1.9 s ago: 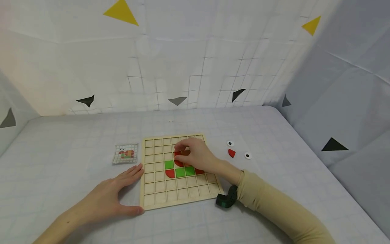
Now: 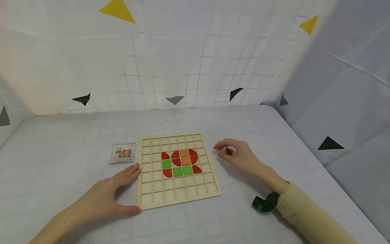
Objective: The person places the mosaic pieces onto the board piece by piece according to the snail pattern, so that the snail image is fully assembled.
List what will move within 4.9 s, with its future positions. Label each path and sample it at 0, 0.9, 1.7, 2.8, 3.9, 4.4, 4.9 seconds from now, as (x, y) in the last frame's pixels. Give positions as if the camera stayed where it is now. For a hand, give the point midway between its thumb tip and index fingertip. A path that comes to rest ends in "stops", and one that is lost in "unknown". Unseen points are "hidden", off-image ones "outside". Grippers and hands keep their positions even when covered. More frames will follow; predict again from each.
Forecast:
red quarter-circle mosaic piece: (229, 151) (226, 151) (224, 150) (165, 158) (156, 157) stops
right hand: (220, 151) (232, 150) (230, 150) (171, 157) (165, 156) (210, 148) (233, 142)

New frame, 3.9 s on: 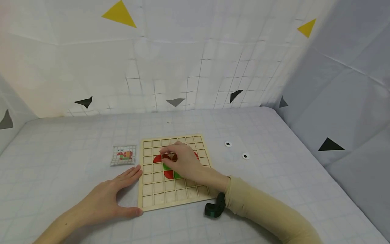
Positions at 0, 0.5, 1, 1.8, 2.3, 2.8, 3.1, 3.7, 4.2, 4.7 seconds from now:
round white eye piece: (228, 144) (228, 144) (228, 144) (227, 144) (227, 145) (202, 151) (183, 150) (167, 149) stops
right hand: (166, 157) (210, 149) (233, 143) (232, 144) (231, 144) (207, 150) (187, 150) (169, 149) (170, 149) (183, 149)

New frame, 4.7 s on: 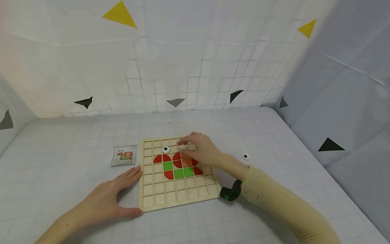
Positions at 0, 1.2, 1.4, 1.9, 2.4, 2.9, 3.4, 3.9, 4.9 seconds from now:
round white eye piece: (246, 157) (243, 154) (242, 153) (241, 153) (240, 153) (220, 151) (184, 150) (162, 150) (160, 150)
right hand: (183, 149) (246, 154) (244, 153) (244, 152) (244, 152) (223, 151) (186, 150) (163, 150) (161, 151)

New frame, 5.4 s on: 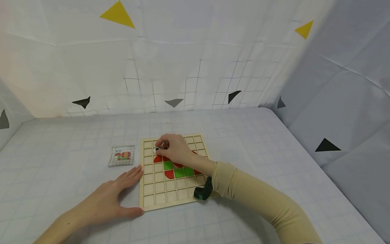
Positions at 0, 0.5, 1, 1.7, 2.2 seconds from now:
right hand: (160, 150) (183, 145) (229, 151) (242, 154) (242, 154)

